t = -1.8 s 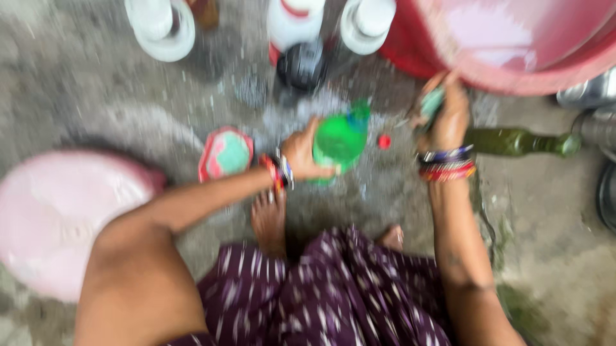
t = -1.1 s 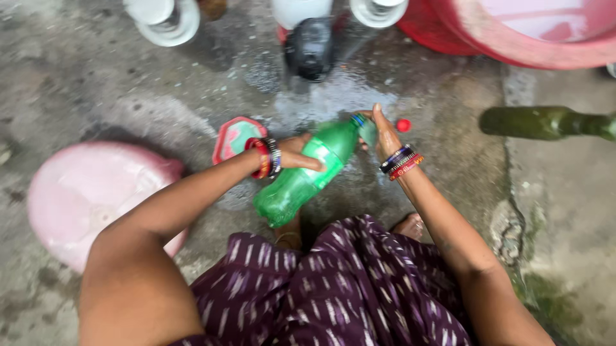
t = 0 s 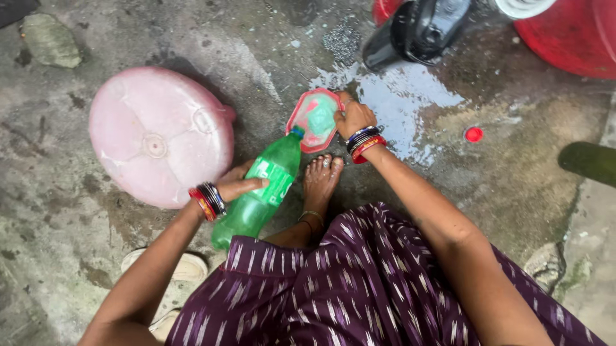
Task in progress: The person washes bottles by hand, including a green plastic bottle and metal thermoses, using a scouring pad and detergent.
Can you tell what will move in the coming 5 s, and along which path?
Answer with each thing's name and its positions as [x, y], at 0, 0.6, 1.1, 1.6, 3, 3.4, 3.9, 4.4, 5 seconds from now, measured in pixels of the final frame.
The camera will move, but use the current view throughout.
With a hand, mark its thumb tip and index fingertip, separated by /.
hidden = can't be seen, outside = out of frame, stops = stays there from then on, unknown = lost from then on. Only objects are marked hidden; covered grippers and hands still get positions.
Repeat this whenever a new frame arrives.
green plastic Sprite bottle: [262, 188] [380, 155] [362, 156] [395, 161] [482, 167] [474, 170] [425, 148] [407, 141] [414, 136]
small red bottle cap: [474, 134] [474, 134] [474, 134] [474, 134] [474, 134] [474, 134] [474, 134] [517, 154] [533, 137]
red dish soap tub: [316, 119] [515, 161] outside outside hidden outside [488, 129] [482, 131] [482, 131]
green scouring pad: hidden hidden outside outside outside outside [473, 157] [481, 162] [499, 171]
left hand: [269, 185]/[270, 164] [357, 180]/[387, 121] [392, 129]/[391, 145] [396, 163]/[409, 146] [446, 186]/[501, 134] [438, 187]/[488, 138] [400, 168]/[434, 115] [384, 161]/[416, 109] [389, 158]/[412, 102]
right hand: [338, 112]/[339, 94] [518, 154]/[528, 134] outside outside outside outside [482, 139]/[487, 135] [497, 156]/[522, 149] [517, 143]/[518, 120]

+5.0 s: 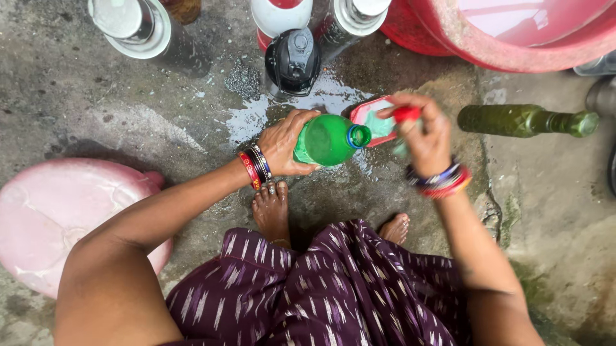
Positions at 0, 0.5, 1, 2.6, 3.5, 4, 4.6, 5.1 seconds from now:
green plastic Sprite bottle: [327, 140] [325, 141] [353, 132] [338, 148] [319, 142] [280, 147] [308, 145] [271, 136]
small red bottle cap: [406, 114] [324, 142] [413, 118] hidden hidden hidden [450, 135] [455, 125]
green scouring pad: [400, 149] hidden hidden [402, 158] [367, 173] [347, 181] [393, 150] [429, 126]
left hand: [315, 167]/[314, 112] [315, 167]/[314, 113] [309, 139]/[301, 112] [282, 151]/[282, 136] [261, 127]/[274, 134] [239, 126]/[243, 126] [247, 138]/[260, 135] [243, 157]/[222, 115]
right hand: [403, 121]/[399, 103] [355, 142]/[354, 113] [415, 108]/[422, 105] [400, 129]/[392, 134] [386, 130]/[381, 132] [356, 140]/[348, 146] [417, 134]/[430, 131] [420, 129]/[426, 116]

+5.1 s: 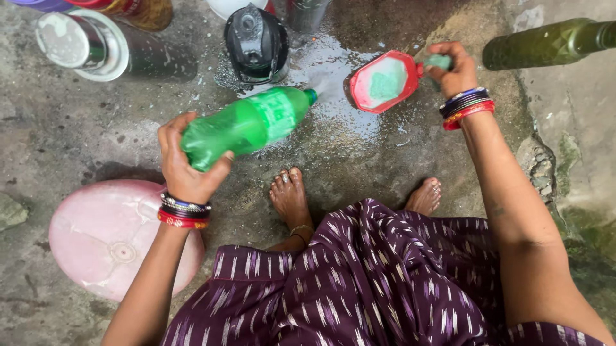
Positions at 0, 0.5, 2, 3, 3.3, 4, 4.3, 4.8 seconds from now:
green plastic Sprite bottle: [248, 125] [247, 126] [270, 140] [286, 137] [303, 158] [272, 147] [171, 161] [162, 128]
green scouring pad: [438, 63] [385, 82] hidden [361, 89] [366, 95] [295, 110] [269, 129] [593, 44]
left hand: [226, 154]/[192, 118] [226, 156]/[188, 117] [303, 164]/[262, 115] [235, 148]/[255, 152] [279, 174]/[290, 141] [282, 117]/[272, 106] [72, 151]/[94, 148] [82, 158]/[104, 140]
right hand: [428, 70]/[433, 53] [386, 89]/[388, 72] [305, 105]/[293, 98] [348, 72]/[345, 78] [368, 63]/[359, 71] [297, 117]/[286, 108] [268, 130]/[266, 125] [574, 51]/[597, 37]

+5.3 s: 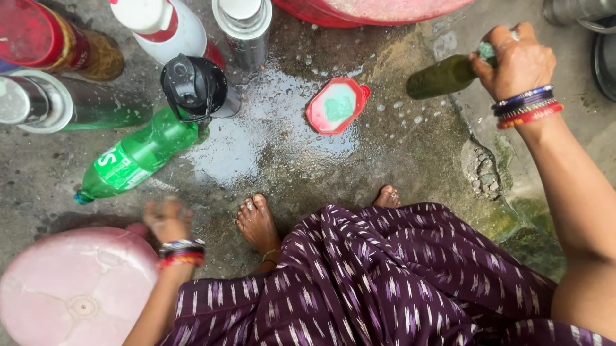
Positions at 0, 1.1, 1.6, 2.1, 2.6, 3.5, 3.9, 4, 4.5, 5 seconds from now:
red dish soap tub: [335, 106] [335, 106] [335, 106] [335, 106] [347, 103] [403, 69] [404, 56] [402, 51] outside outside
green scouring pad: [486, 51] [507, 61] [444, 89] [376, 116] [365, 109] [448, 63] [468, 55] [468, 52] [493, 18] [492, 17]
dark olive green bottle: [448, 76] [455, 86] [392, 126] [292, 182] [291, 182] [311, 117] [318, 189] [312, 193] [340, 128] [365, 105]
olive green bottle cap: hidden [480, 63] [421, 100] [334, 193] stops
left hand: [171, 197]/[152, 196] [323, 166]/[331, 143] [407, 137]/[400, 111] [345, 139]/[330, 148] [342, 135]/[324, 146] [319, 58]/[315, 64] [327, 116]/[333, 138] [332, 120]/[338, 143] [388, 125]/[373, 106] [395, 115]/[378, 87]
right hand: [474, 59]/[495, 53] [494, 53]/[490, 54] [437, 83]/[424, 88] [362, 113]/[367, 121] [360, 116]/[370, 101] [433, 73]/[439, 60] [446, 67]/[452, 48] [445, 63]/[453, 42] [459, 28]/outside [456, 21]/outside

